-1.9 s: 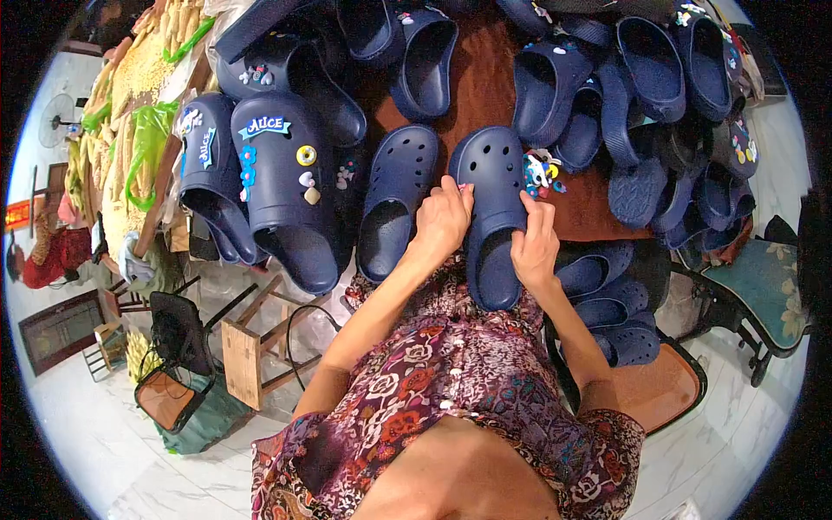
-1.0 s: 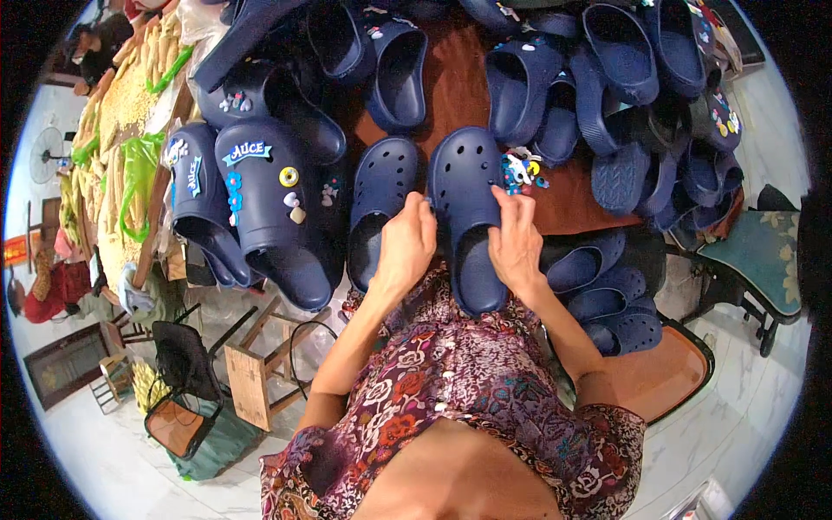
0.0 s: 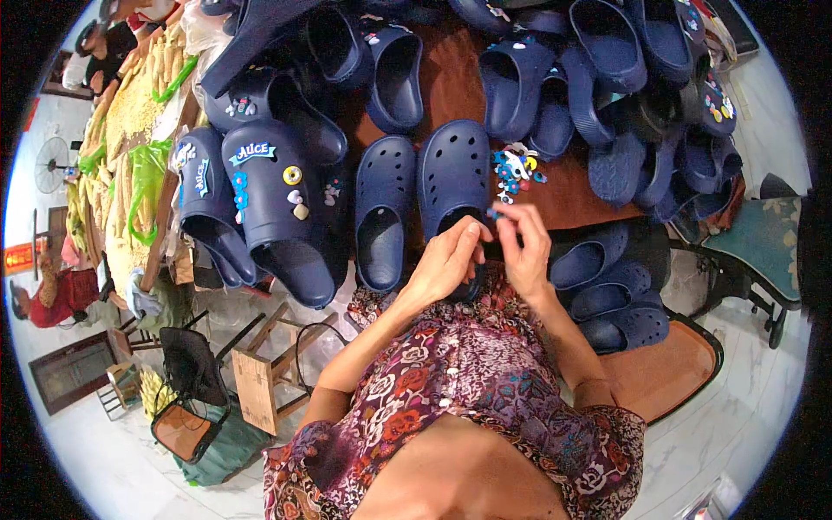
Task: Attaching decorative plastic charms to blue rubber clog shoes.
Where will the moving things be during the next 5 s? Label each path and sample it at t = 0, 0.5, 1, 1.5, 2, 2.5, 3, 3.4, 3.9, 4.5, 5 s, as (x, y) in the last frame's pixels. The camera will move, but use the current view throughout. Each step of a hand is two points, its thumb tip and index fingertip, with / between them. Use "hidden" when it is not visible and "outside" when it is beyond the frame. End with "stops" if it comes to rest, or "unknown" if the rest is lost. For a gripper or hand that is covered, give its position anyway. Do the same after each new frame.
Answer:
plain navy clog: (454, 195) (454, 195) (469, 207) (485, 219) (598, 271) (610, 280) (604, 268) (607, 256) stops
navy clog with charms: (257, 32) (257, 32) (257, 32) (257, 32) (257, 32) (257, 32) (257, 32) (257, 32) (257, 32) (274, 17) (273, 31)
blue flower charm: (493, 213) (532, 173) hidden hidden hidden hidden hidden hidden hidden hidden hidden
left hand: (473, 225)/(484, 242) (402, 228)/(402, 222) (398, 228)/(392, 216) (404, 224)/(398, 209) (408, 227)/(405, 213) (410, 225)/(406, 214) (411, 228)/(401, 215) (411, 229)/(401, 214) (363, 214)/(349, 194) (244, 84)/(213, 61) (269, 94)/(248, 65)
right hand: (501, 219)/(499, 206) (536, 182)/(539, 169) (461, 228)/(489, 196) (483, 205)/(480, 187) (615, 298)/(629, 268) (627, 293)/(640, 279) (622, 284)/(635, 279) (614, 269)/(626, 256) (504, 203)/(510, 183) (508, 206)/(513, 190) (505, 206)/(508, 191)

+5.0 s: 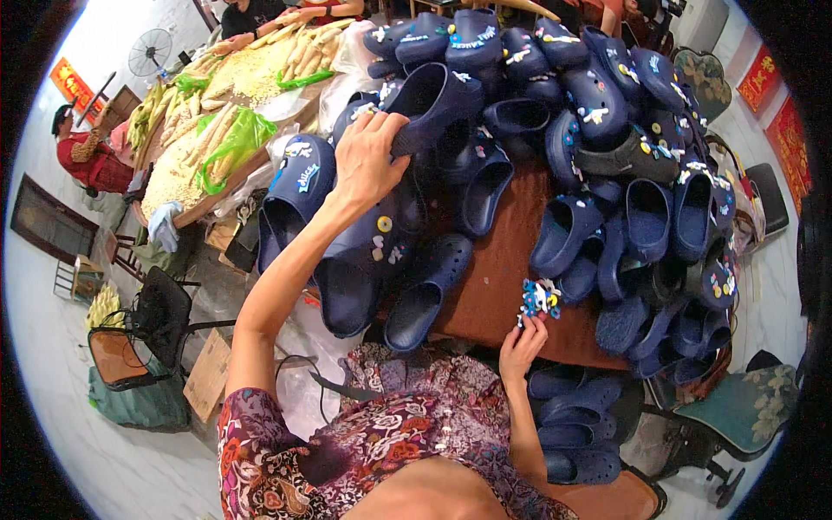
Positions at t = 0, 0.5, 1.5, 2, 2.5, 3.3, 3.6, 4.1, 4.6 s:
navy clog with charms: (429, 109) (480, 298) (483, 316) (482, 318) (486, 316) (493, 319) stops
left hand: (402, 154)/(402, 123) (451, 371)/(465, 342) (475, 331)/(476, 319) (476, 323)/(473, 301) (477, 327)/(477, 298) (487, 308)/(469, 304) (484, 308)/(467, 308) (480, 311)/(471, 309) (477, 309)/(471, 310)
right hand: (517, 328)/(525, 316) (533, 331)/(541, 320) (504, 304)/(516, 313) (515, 303)/(518, 308) (532, 309)/(528, 312) (510, 325)/(523, 312) stops

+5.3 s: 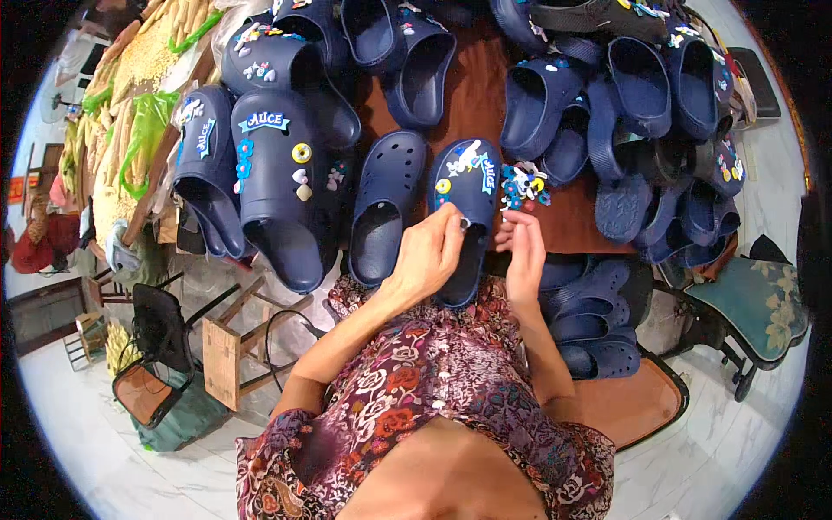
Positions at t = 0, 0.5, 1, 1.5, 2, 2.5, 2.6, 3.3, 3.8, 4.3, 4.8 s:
small blue flower charm: (464, 224) (504, 215) (535, 196) hidden hidden hidden hidden hidden hidden hidden hidden
Alice banner charm: (487, 174) (487, 174) (487, 174) (487, 174) (487, 168) (487, 163) (487, 163) (530, 185) hidden hidden hidden
left hand: (455, 215)/(454, 225) (506, 238)/(499, 232) (463, 230)/(466, 219) (451, 232)/(451, 214) (451, 234)/(454, 215) (453, 236)/(458, 216) (454, 236)/(459, 216) (451, 233)/(452, 213) stops
right hand: (512, 228)/(504, 214) (525, 224)/(506, 214) (553, 204)/(546, 191) (551, 196)/(549, 184) (474, 176)/(504, 182) (486, 173)/(503, 176) (487, 174)/(503, 177) (537, 191)/(538, 195) (525, 177)/(526, 164) (469, 167)/(471, 143) (460, 174)/(476, 161)

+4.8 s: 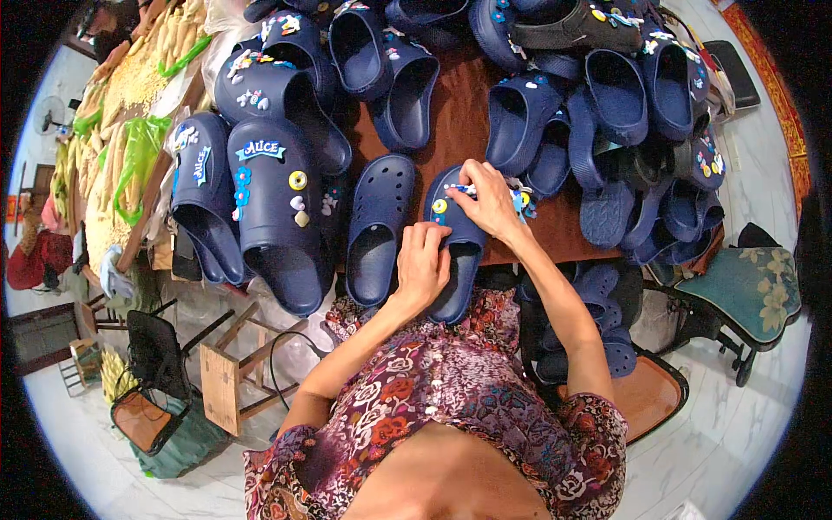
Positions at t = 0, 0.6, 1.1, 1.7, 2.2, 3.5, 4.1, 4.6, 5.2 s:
large white rabbit charm: (460, 188) (512, 200) hidden hidden hidden hidden hidden hidden hidden
small white charm: hidden (450, 191) (450, 194) hidden hidden (523, 206) hidden hidden hidden
left hand: (441, 249)/(444, 230) (444, 249)/(437, 229) (463, 247)/(452, 218) (439, 248)/(452, 221) (446, 247)/(458, 223) (451, 252)/(441, 216) (440, 236)/(435, 216) (462, 248)/(436, 216) (467, 253)/(440, 219)
right hand: (450, 194)/(464, 180) (516, 211)/(525, 202) (456, 204)/(452, 185) (454, 205)/(455, 187) (457, 204)/(458, 186) (522, 210)/(529, 210) (453, 214)/(448, 199) (448, 213)/(446, 202) (456, 211)/(450, 201)

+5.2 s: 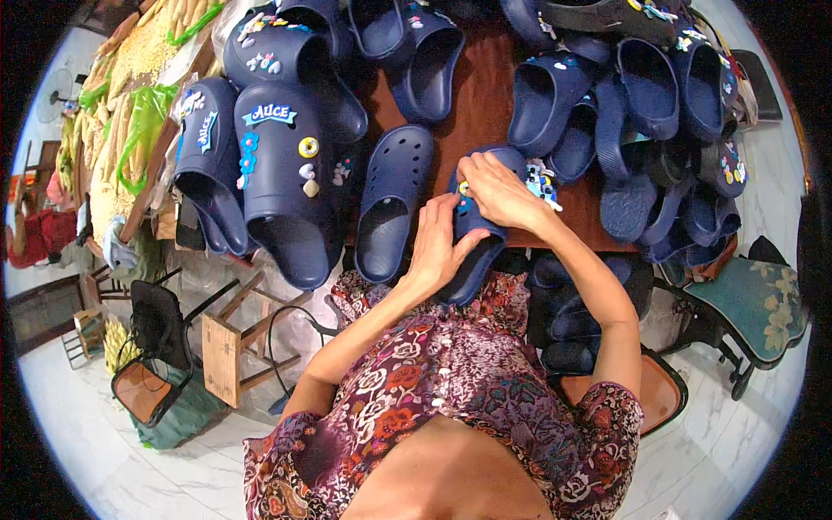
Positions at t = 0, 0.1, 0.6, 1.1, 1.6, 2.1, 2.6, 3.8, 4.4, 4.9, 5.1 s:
blue flower charm: (463, 205) (463, 205) (463, 205) (463, 205) (463, 205) (459, 202) (471, 213) (535, 203) hidden hidden hidden
yellow ring charm: (464, 188) (462, 188) (459, 192) (461, 191) (463, 190) (463, 190) (463, 190) hidden (462, 169) (467, 202) (469, 221)
left hand: (482, 233)/(456, 195) (480, 233)/(455, 195) (481, 235)/(454, 196) (480, 233)/(455, 197) (473, 207)/(446, 201) (458, 201)/(446, 202) (460, 208)/(453, 211) (474, 183)/(450, 172) (456, 183)/(449, 176) (445, 193)/(444, 187) (468, 222)/(464, 210)
right hand: (474, 188)/(468, 177) (475, 189)/(468, 177) (474, 196)/(463, 180) (468, 201)/(463, 184) (484, 238)/(495, 214) (495, 233)/(490, 216) (481, 239)/(499, 210) (525, 209)/(531, 196) (491, 229)/(491, 201) (484, 239)/(501, 209) (482, 244)/(501, 218)

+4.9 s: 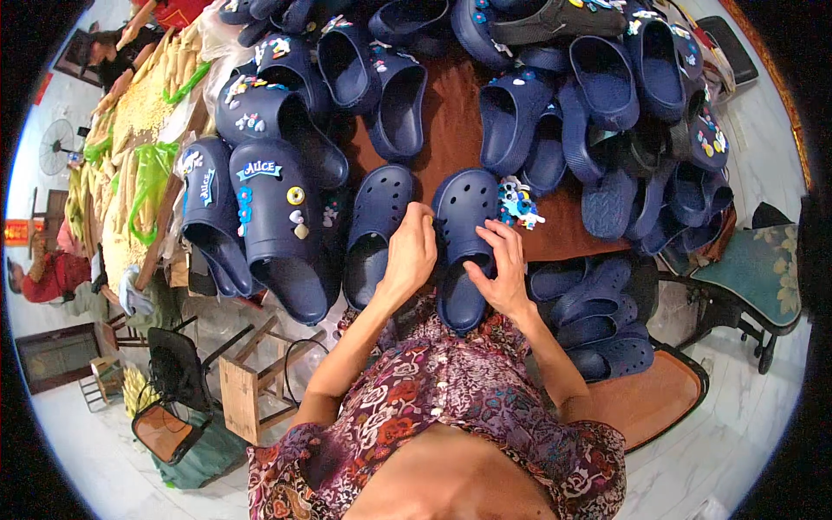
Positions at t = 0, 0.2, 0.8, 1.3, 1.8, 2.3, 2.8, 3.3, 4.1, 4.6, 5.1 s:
navy clog with charms: (464, 244) (465, 244) (465, 246) (465, 244) (481, 247) (570, 309) (611, 324) (599, 322) (598, 288) hidden hidden
yellow ring charm: (447, 228) (449, 244) (554, 217) (545, 201) stops
left hand: (428, 222)/(427, 216) (450, 246)/(446, 235) (443, 262)/(443, 248) (447, 273)/(427, 238) (443, 279)/(437, 234) (487, 289)/(501, 264) (463, 265)/(473, 248) (459, 270)/(467, 253) (399, 248)/(403, 226) (383, 255)/(357, 224) (413, 258)/(383, 224)
right hand: (471, 260)/(482, 229) (468, 265)/(481, 237) (551, 220)/(555, 217) (489, 265)/(502, 249) (480, 274)/(501, 239) (596, 314)/(598, 298) (634, 331)/(642, 319) (630, 328)/(640, 317) (544, 268)/(543, 256) (398, 250)/(396, 209) (430, 237)/(426, 201)

